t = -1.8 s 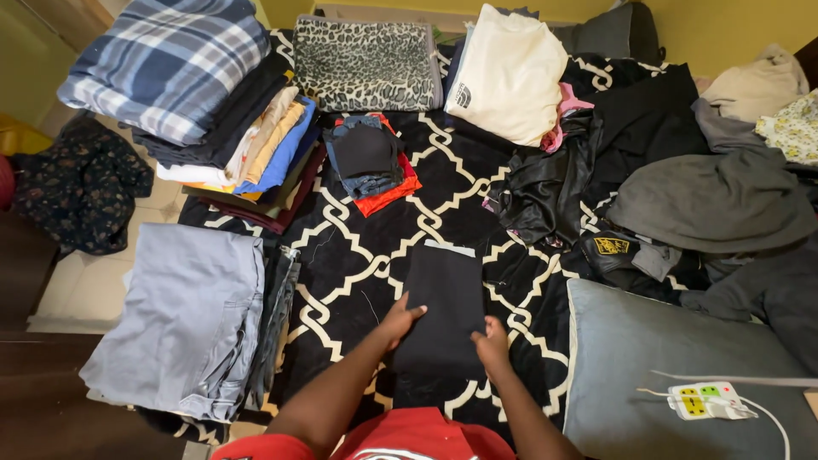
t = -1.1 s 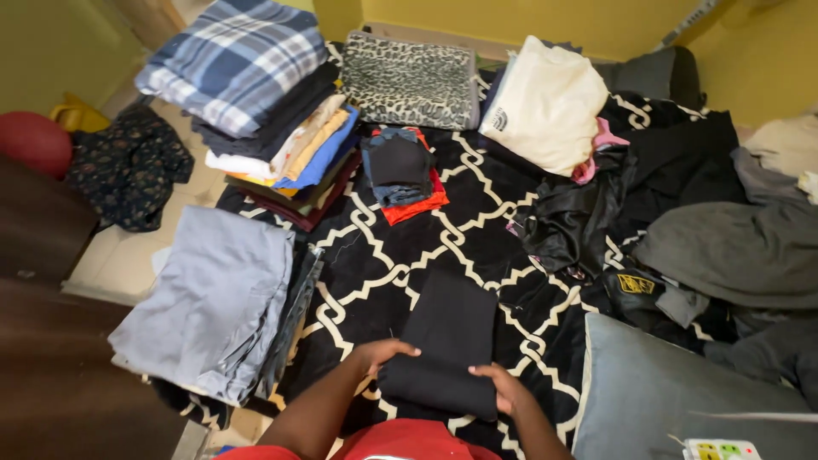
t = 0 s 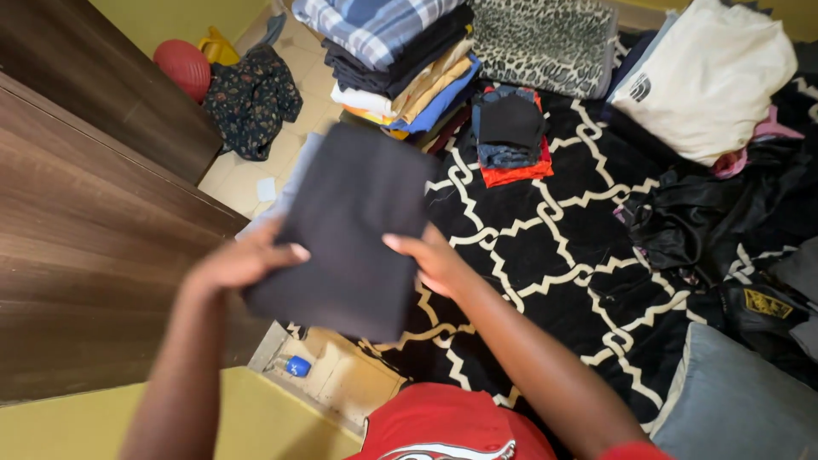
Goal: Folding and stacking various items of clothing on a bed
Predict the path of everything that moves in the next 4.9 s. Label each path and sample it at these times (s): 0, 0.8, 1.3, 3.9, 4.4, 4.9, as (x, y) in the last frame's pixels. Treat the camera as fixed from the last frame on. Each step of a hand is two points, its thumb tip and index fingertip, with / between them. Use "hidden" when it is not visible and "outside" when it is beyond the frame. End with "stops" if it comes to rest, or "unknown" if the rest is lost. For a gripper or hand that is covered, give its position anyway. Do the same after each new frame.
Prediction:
folded dark navy trousers: (348, 233) (319, 226) (319, 231) hidden hidden hidden
gray sweatpants: (799, 272) (799, 272) (799, 272) (799, 272) outside (687, 274)
left hand: (322, 258)/(316, 214) (313, 201)/(314, 175) (346, 206)/(343, 180) unknown
right hand: (388, 242)/(391, 215) (332, 231)/(339, 210) (348, 242)/(368, 228) outside outside (667, 371)/(640, 349)

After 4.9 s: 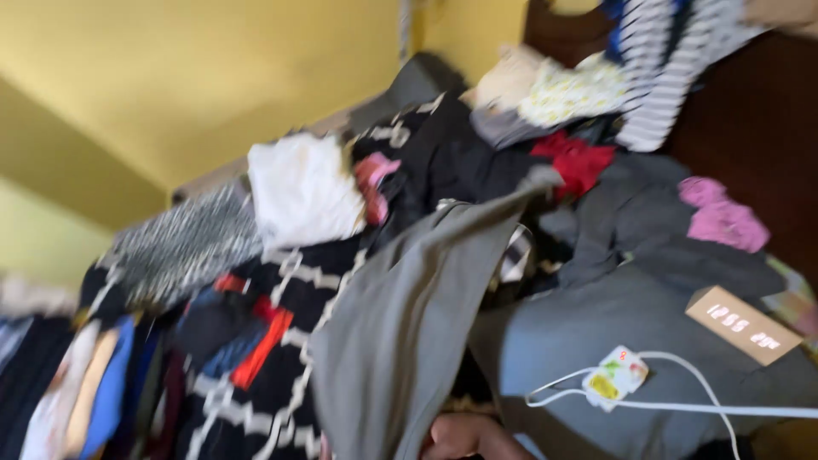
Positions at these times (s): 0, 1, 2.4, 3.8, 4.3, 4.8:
gray sweatpants: (403, 326) (380, 438) (385, 407) (392, 400) (380, 363) (403, 372)
left hand: (442, 389)/(443, 375) outside outside outside outside outside
right hand: (417, 458)/(396, 453) (392, 437)/(396, 424) outside outside (285, 375)/(260, 375) (392, 380)/(378, 358)

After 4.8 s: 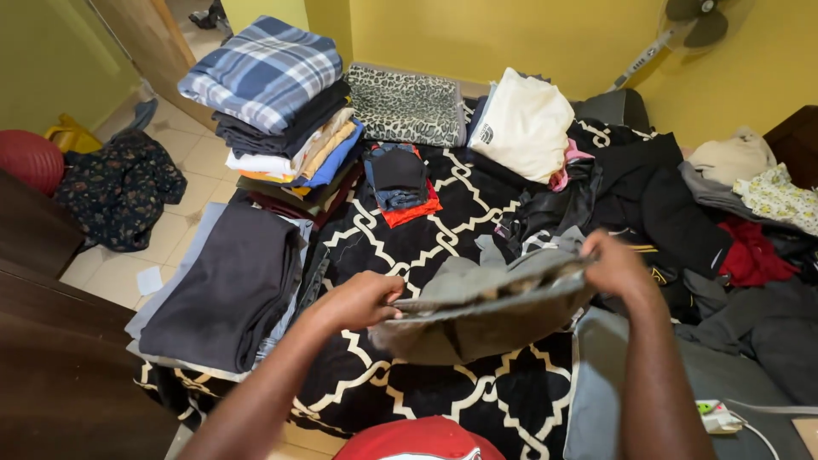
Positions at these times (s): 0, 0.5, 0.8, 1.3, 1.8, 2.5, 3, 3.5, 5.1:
gray sweatpants: (486, 307) (467, 321) (469, 296) (531, 193) (580, 98) (458, 283) (474, 292) (515, 302) (614, 33)
left hand: (398, 316)/(390, 303) (380, 333)/(375, 328) (361, 252)/(349, 249) (375, 20)/(354, 1) outside (447, 240)/(437, 241) (475, 273)/(465, 242) (455, 265)/(454, 280) outside
right hand: (590, 275)/(586, 256) (566, 334)/(543, 347) (583, 318)/(571, 332) (747, 135)/(783, 138) outside (508, 251)/(511, 249) (506, 278)/(531, 246) (609, 279)/(620, 245) unknown

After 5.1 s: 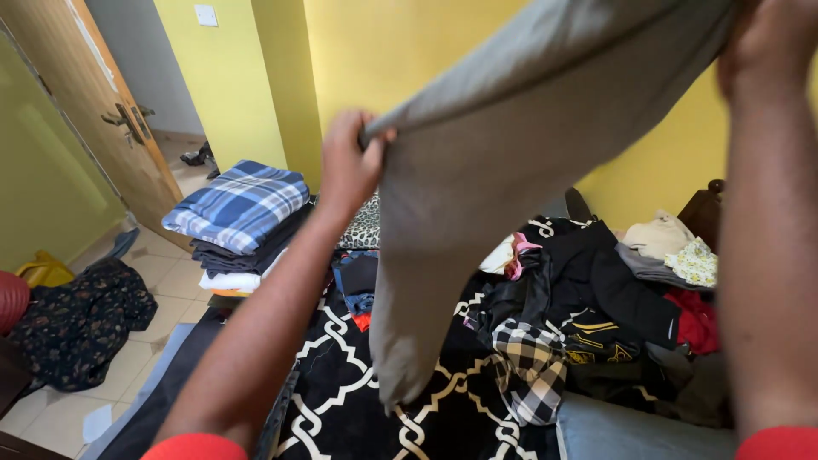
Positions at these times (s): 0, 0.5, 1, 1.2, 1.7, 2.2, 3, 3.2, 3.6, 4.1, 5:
gray sweatpants: (479, 166) (555, 155) (530, 262) (480, 308) (443, 443) (425, 377) (424, 419) (424, 435) (427, 445) (427, 441) (425, 453)
left hand: (383, 134)/(378, 139) (427, 162)/(409, 163) (411, 228)/(392, 231) (396, 302)/(384, 301) (366, 453)/(375, 435) (375, 396)/(361, 389) outside outside outside outside outside

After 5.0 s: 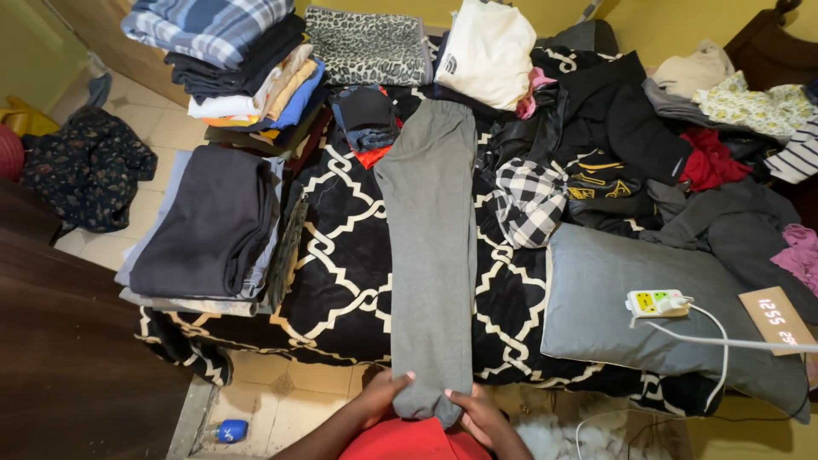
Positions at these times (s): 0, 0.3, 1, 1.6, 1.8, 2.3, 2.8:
gray sweatpants: (431, 256) (431, 257) (425, 255) (423, 259) (422, 262) (425, 237) (425, 236)
left hand: (412, 376)/(417, 375) (415, 382)/(417, 377) (398, 368)/(400, 357) (394, 361)/(397, 340) (433, 345)/(449, 345) (398, 288)/(400, 295) (393, 314)/(394, 308)
right hand: (446, 388)/(444, 375) (449, 386)/(448, 380) (430, 369)/(441, 370) (429, 405)/(418, 388) (425, 429)/(411, 406) (447, 255)/(459, 244) (431, 337)/(450, 308)

